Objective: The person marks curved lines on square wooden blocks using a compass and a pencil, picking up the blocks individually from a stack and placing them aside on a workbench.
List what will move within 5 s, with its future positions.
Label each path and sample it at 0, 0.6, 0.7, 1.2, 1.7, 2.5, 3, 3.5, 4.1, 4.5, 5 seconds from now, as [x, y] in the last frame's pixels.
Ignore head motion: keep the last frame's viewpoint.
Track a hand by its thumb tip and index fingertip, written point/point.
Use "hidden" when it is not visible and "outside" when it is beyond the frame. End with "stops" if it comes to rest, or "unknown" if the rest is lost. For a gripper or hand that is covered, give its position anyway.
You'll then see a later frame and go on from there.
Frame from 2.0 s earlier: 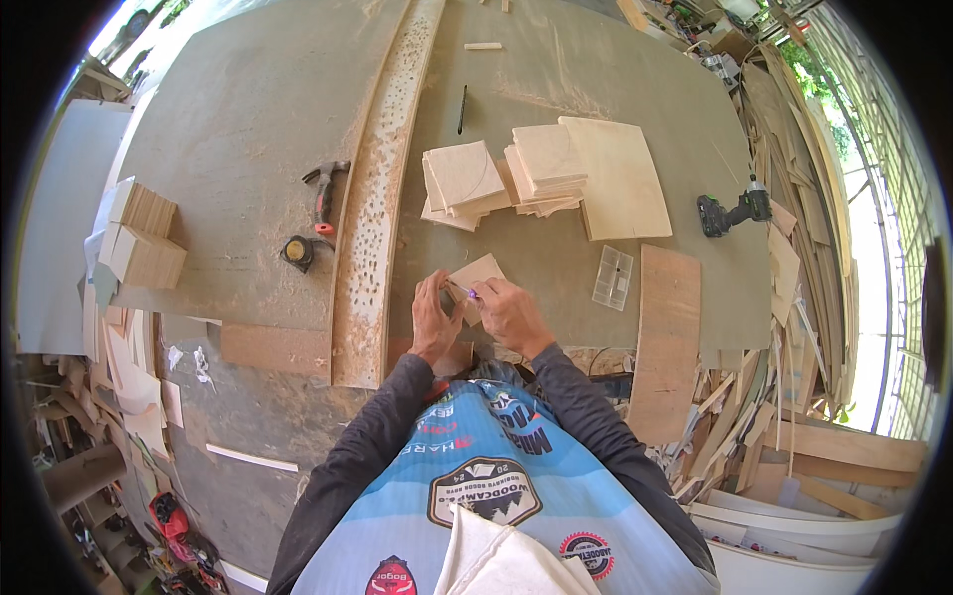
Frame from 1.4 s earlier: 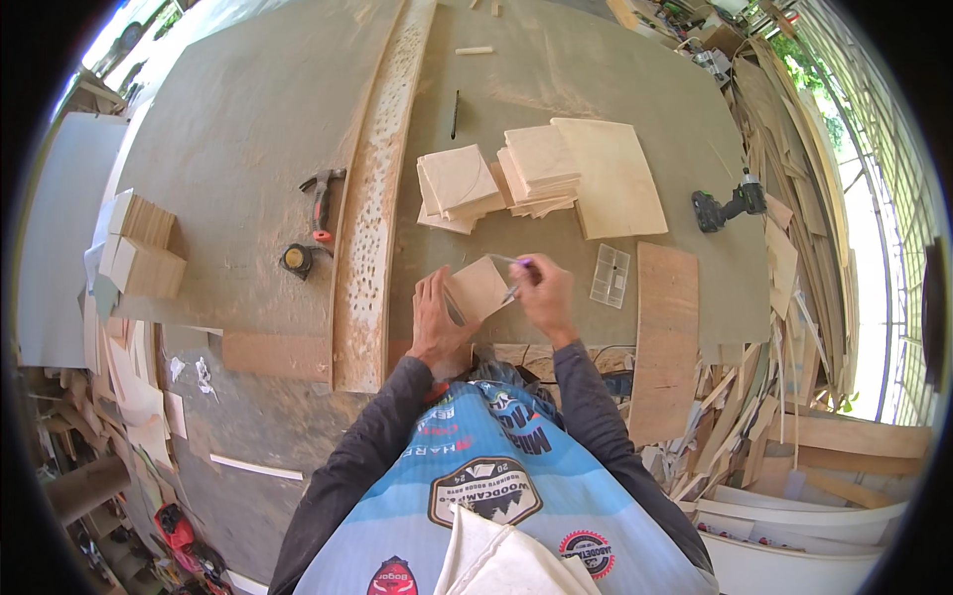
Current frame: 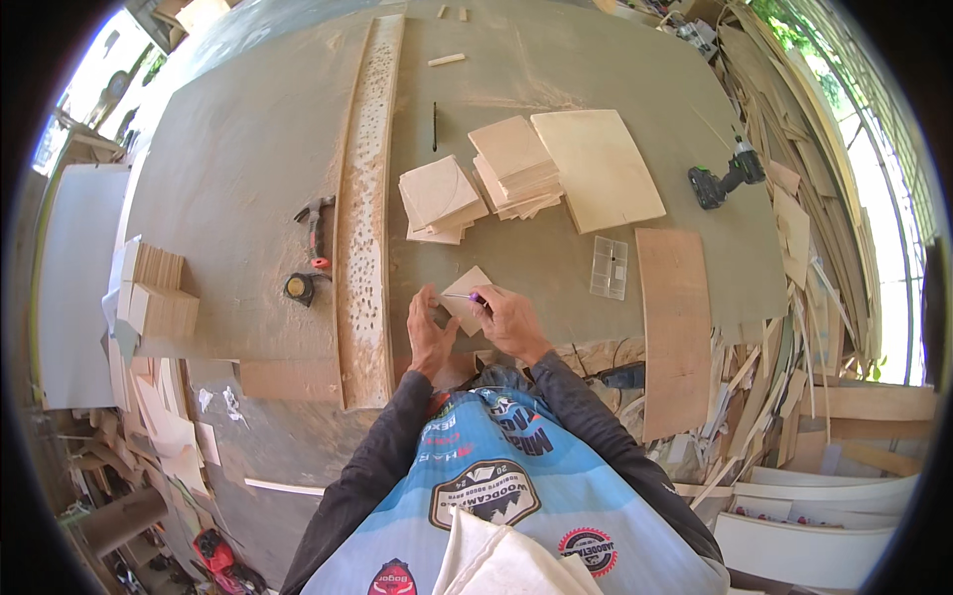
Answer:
compass with purple top: [471, 297] [459, 300] [459, 301] [457, 300] [458, 301] [463, 304] [463, 304] [463, 304] [464, 303] [463, 281] [452, 271]
right hand: [473, 304]/[473, 294] [457, 305]/[461, 298] [457, 304]/[461, 298] [453, 304]/[460, 300] [455, 304]/[460, 300] [460, 309]/[465, 304] [460, 310]/[464, 304] [459, 310]/[463, 303] [462, 310]/[464, 301] [466, 286]/[466, 278] [463, 268]/[455, 264]

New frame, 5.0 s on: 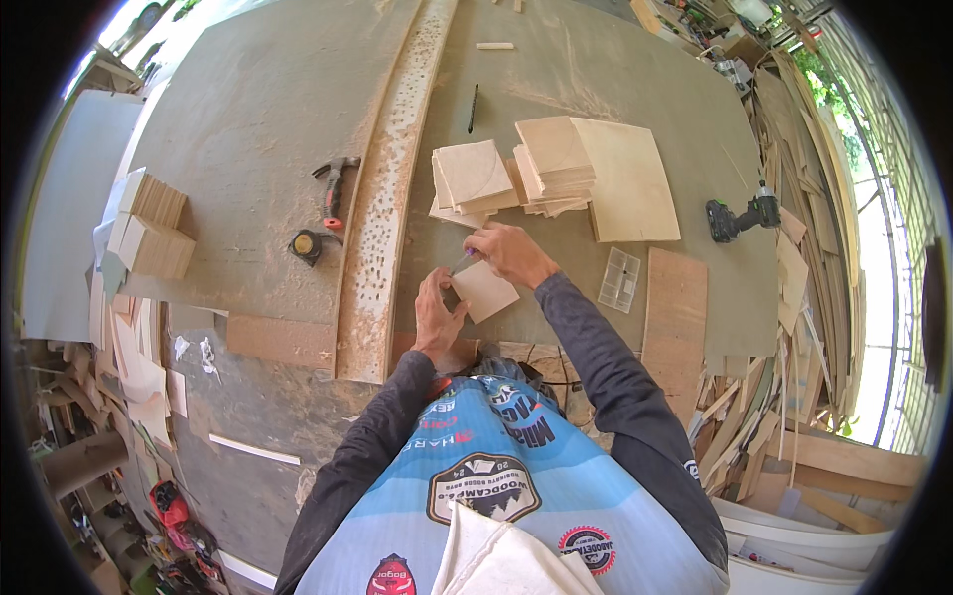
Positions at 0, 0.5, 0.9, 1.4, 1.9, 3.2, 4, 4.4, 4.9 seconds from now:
compass with purple top: [468, 256] [480, 273] [479, 285] [466, 297] [478, 288] [481, 279] [555, 285] [598, 333] [586, 332]
square wooden block: [484, 290] [480, 294] [479, 287] [486, 283] [482, 281] [479, 290] [485, 288] [515, 179] [474, 172]
left hand: [466, 304]/[447, 269] [466, 305]/[448, 270] [466, 305]/[449, 270] [461, 306]/[448, 272] [466, 303]/[449, 270] [466, 305]/[450, 271] [481, 320]/[456, 264] [537, 220]/[496, 142] [475, 274]/[420, 230]
right hand: [479, 254]/[472, 249] [489, 277]/[484, 270] [486, 290]/[483, 280] [462, 304]/[468, 299] [472, 294]/[480, 292] [479, 284]/[483, 279] [552, 289]/[554, 282] [591, 332]/[593, 328] [579, 331]/[577, 326]

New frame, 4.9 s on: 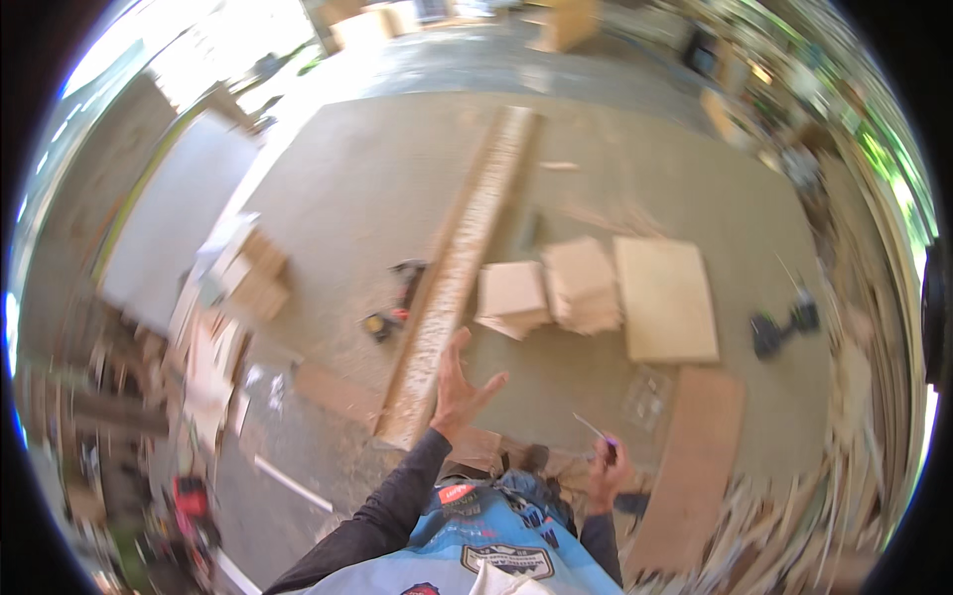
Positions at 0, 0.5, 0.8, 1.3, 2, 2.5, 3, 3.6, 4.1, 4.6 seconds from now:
compass with purple top: [608, 443] [533, 399] [376, 341] [321, 292] [331, 310] [390, 348] [529, 395] [521, 351] [571, 387] [545, 373]
stack of square wooden blocks: [255, 290] [255, 290] [255, 290] [254, 294] [275, 305] [322, 342] [468, 389] [467, 349] [467, 357] [468, 346]
left hand: [502, 375]/[463, 332] [273, 373]/[286, 369] [238, 339]/[261, 339] [244, 312]/[259, 300] [261, 310]/[280, 298] [312, 348]/[321, 333] [432, 386]/[452, 368] [425, 342]/[445, 327] [453, 369]/[416, 324] [411, 330]/[439, 322]
right hand: [601, 442]/[601, 437] [541, 375]/[528, 383] [380, 327]/[368, 335] [317, 276]/[309, 283] [328, 295]/[317, 303] [391, 331]/[378, 337] [530, 376]/[515, 388] [516, 329]/[506, 339] [581, 371]/[570, 373] [553, 355]/[537, 359]

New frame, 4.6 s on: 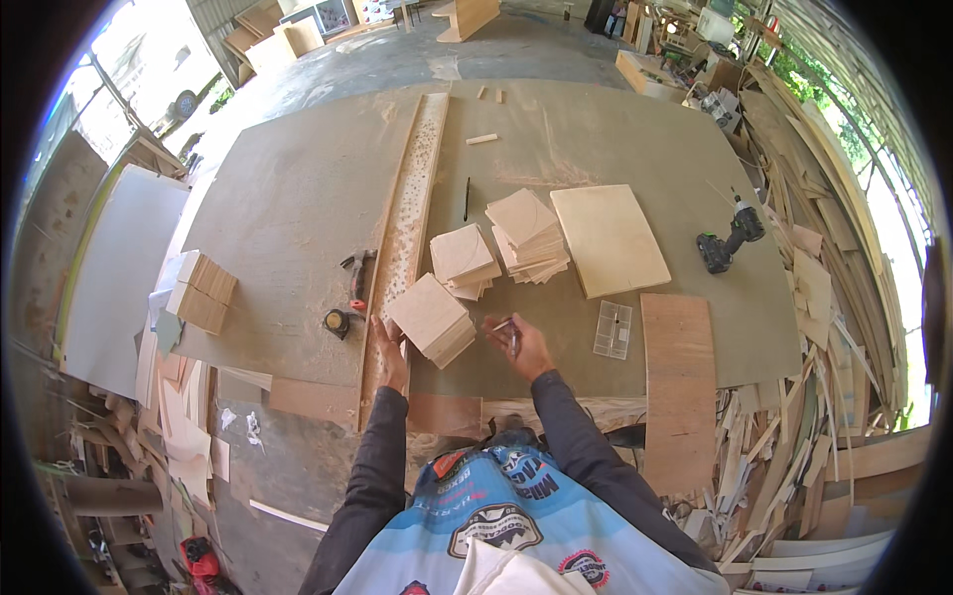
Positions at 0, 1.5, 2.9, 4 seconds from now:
compass with purple top: [511, 333] [556, 341] [426, 331] [429, 349]
stack of square wooden blocks: [432, 320] [435, 351] stops
left hand: [373, 317]/[397, 307] [416, 369]/[398, 347] [436, 365]/[405, 337] [433, 364]/[411, 340]
right hand: [514, 314]/[500, 321] [557, 325]/[554, 318] [422, 340]/[423, 325] [423, 358]/[427, 345]

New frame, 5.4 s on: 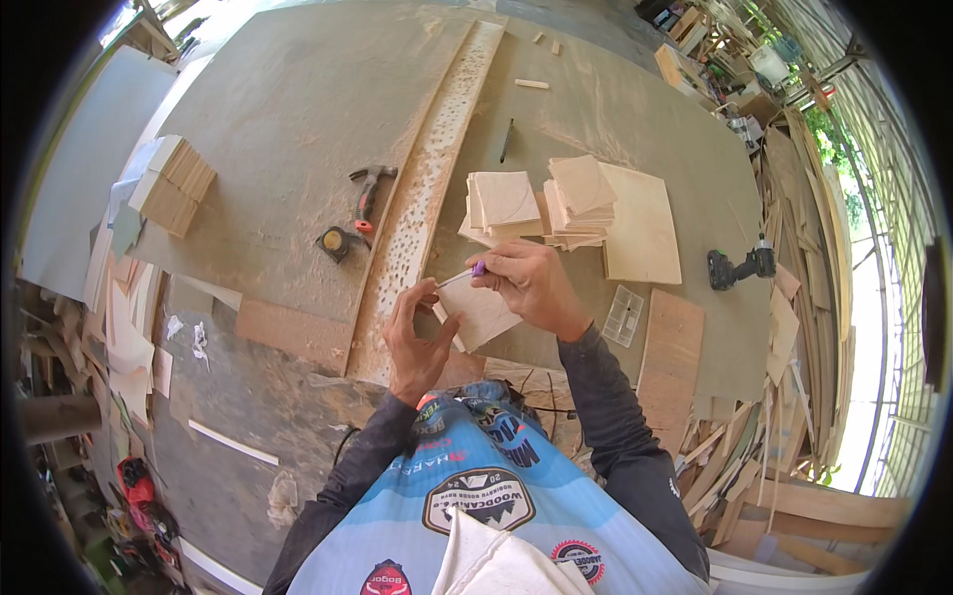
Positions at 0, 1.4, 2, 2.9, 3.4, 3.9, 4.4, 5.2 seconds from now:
compass with purple top: [475, 271] [476, 270] [451, 322] [587, 390] [598, 392] [561, 315] [580, 317] [574, 324]
square wooden block: [479, 309] [481, 308] [479, 290] [475, 271] [507, 196] stops
square wooden block: hidden hidden hidden [523, 315] [523, 315] [505, 301] [506, 299] [488, 302]
left hand: [459, 317]/[434, 281] [461, 315]/[436, 280] [457, 320]/[431, 281] [458, 318]/[426, 233] [477, 218]/[439, 145] [436, 312]/[422, 285] [476, 341]/[451, 284] [448, 280]/[420, 283]
right hand: [480, 281]/[474, 264] [483, 275]/[472, 263] [451, 331]/[451, 312] [601, 380]/[597, 380] [610, 387]/[606, 386] [558, 316]/[561, 306] [578, 317]/[576, 307] [571, 323]/[571, 310]

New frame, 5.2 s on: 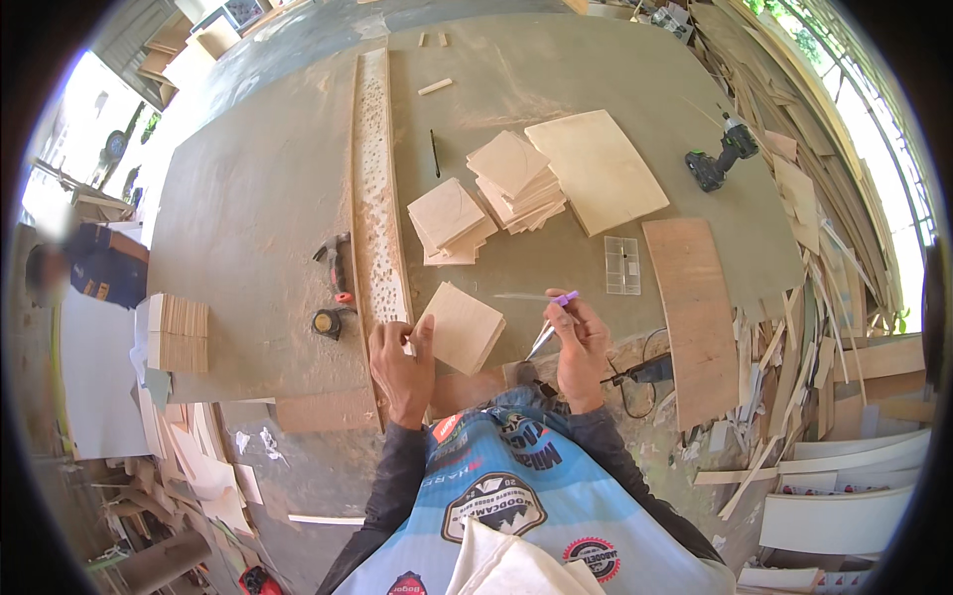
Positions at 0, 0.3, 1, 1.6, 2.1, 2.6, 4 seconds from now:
compass with purple top: [557, 305] [497, 301] [434, 321] [431, 323] [438, 331] [442, 333] [415, 287]
square wooden block: [459, 326] [455, 328] [442, 317] [442, 310] [446, 310] [446, 311] [455, 330]
left hand: [422, 318]/[403, 330] [423, 353]/[403, 335] [427, 348]/[407, 333] [428, 347]/[409, 332] [426, 350]/[412, 329] [424, 351]/[414, 329] [444, 346]/[410, 328]
right hand: [552, 306]/[549, 292] [493, 312]/[493, 291] [435, 331]/[436, 315] [431, 338]/[430, 318] [436, 347]/[437, 331] [441, 345]/[441, 330] [426, 290]/[414, 282]

